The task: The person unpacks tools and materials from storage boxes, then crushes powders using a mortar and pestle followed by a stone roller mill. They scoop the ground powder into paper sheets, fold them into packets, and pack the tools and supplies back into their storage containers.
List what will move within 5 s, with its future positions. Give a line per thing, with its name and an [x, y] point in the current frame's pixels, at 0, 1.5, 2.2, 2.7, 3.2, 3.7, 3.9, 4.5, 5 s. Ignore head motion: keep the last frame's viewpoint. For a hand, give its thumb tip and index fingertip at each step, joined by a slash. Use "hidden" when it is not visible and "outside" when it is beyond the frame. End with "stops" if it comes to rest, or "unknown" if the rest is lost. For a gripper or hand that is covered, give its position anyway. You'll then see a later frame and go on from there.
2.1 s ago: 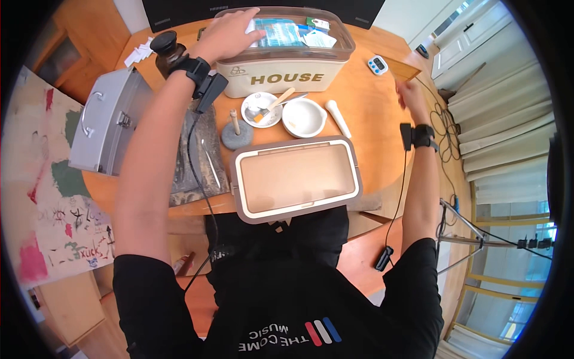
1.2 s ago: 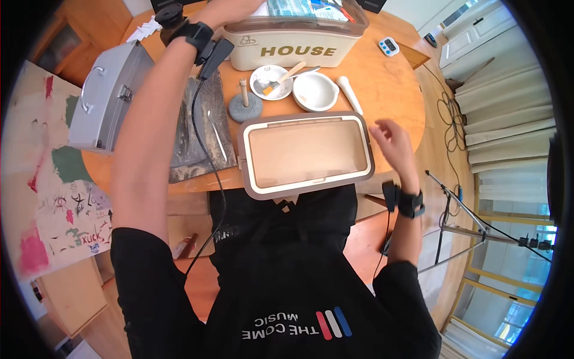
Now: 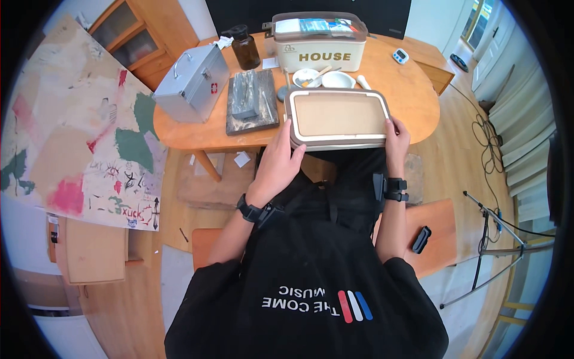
cream and brown box-top tray with clear hinged cover: [339, 118] [315, 21] stops
left hand: [303, 147]/[287, 123] [269, 29]/[267, 20] [270, 26]/[271, 19] [267, 17]/[265, 16] [258, 10]/[261, 18] [264, 16]/[276, 24] [265, 17]/[280, 24] [266, 13]/[277, 20] [275, 14]/[283, 20]
right hand: [386, 120]/[387, 118] [356, 15]/[359, 16] [360, 16]/[362, 17] [357, 18]/[362, 19] [359, 17]/[360, 20] [358, 17]/[360, 22] [356, 17]/[358, 21] [362, 18]/[357, 18] [359, 17]/[355, 17]

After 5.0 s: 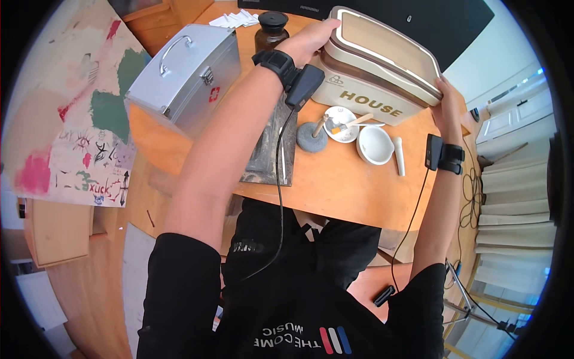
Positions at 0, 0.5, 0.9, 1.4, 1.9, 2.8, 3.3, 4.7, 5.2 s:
cream and brown box-top tray with clear hinged cover: [386, 52] [389, 50] [382, 46] [379, 50] [393, 42] [400, 62] [393, 57] stops
wooden-handled brush and metal tool bunch: [353, 123] [353, 123] [353, 123] [353, 123] [353, 123] [342, 127] [338, 122] [378, 50] hidden
left hand: [339, 22]/[343, 32] [337, 21]/[339, 31] [313, 25]/[323, 35] [345, 26]/[343, 35] [340, 21]/[328, 0] [384, 42]/[380, 12] [374, 19]/[373, 6] [390, 32]/[376, 26] [384, 51]/[375, 49]
right hand: [437, 77]/[430, 70] [435, 75]/[432, 72] [405, 61]/[411, 49] [399, 60]/[398, 55] [409, 67]/[409, 64] [361, 131]/[354, 118] [355, 125]/[352, 122] [393, 55]/[385, 51] [408, 144]/[410, 140]

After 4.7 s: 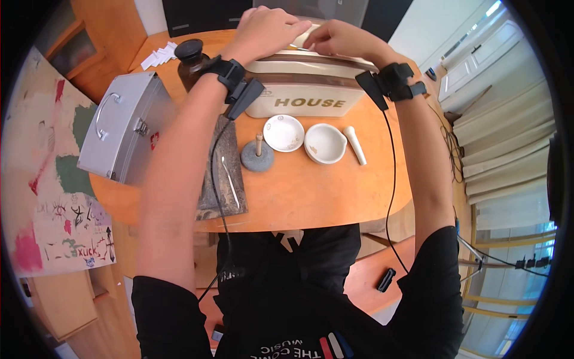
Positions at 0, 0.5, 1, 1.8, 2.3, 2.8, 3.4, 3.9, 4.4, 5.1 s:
white ceramic pestle: [355, 144] [355, 144] [393, 33] [355, 47] stops
wooden roller axle stick: [259, 144] [259, 144] [259, 144] [261, 145] [327, 41] hidden hidden hidden hidden hidden
left hand: [305, 22]/[292, 21] [303, 45]/[295, 45] [306, 40]/[296, 46] [301, 31]/[296, 35] [304, 19]/[300, 31] [308, 47]/[295, 45] [304, 46]/[298, 45] [302, 45]/[295, 47] [299, 36]/[301, 42] [300, 32]/[297, 33]
right hand: [316, 45]/[308, 44] [360, 131]/[361, 126] [388, 28]/[389, 21] [259, 137]/[267, 128] [357, 35]/[354, 35] [336, 50]/[333, 51] [232, 173]/[240, 157] [320, 87]/[312, 81] [319, 48]/[317, 48] [292, 148]/[291, 144]

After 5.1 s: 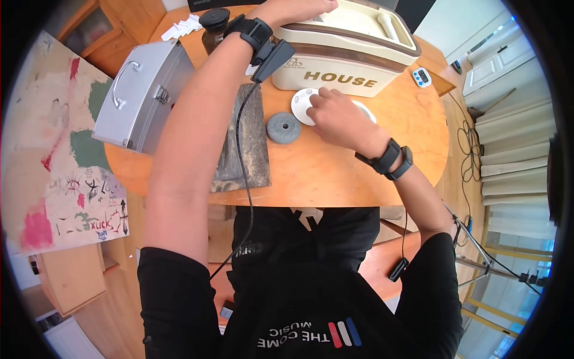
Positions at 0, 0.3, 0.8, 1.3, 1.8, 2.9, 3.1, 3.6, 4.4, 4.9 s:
cream and brown box-top tray with clear hinged cover: [350, 25] [350, 25] [350, 25] [350, 25] [350, 25] [359, 18] [348, 11] [362, 21] [365, 27] [350, 21]
small shallow white dish: [307, 106] [308, 106] [338, 0] [363, 15] [371, 17] stops
gray stone roller wheel: [283, 127] [283, 127] [283, 127] [283, 127] [276, 130] [299, 15] [308, 13] stops
left hand: [335, 5]/[330, 6] outside outside outside [340, 2]/[331, 7] outside outside [352, 3]/[348, 3] [345, 41]/outside outside
right hand: [320, 122]/[320, 118] [320, 126]/[319, 124] [360, 16]/[360, 16] [384, 24]/[379, 26] [280, 140]/[275, 123] [304, 3]/[314, 6] outside [330, 14]/[326, 5] [376, 34]/[375, 20] [357, 4]/outside

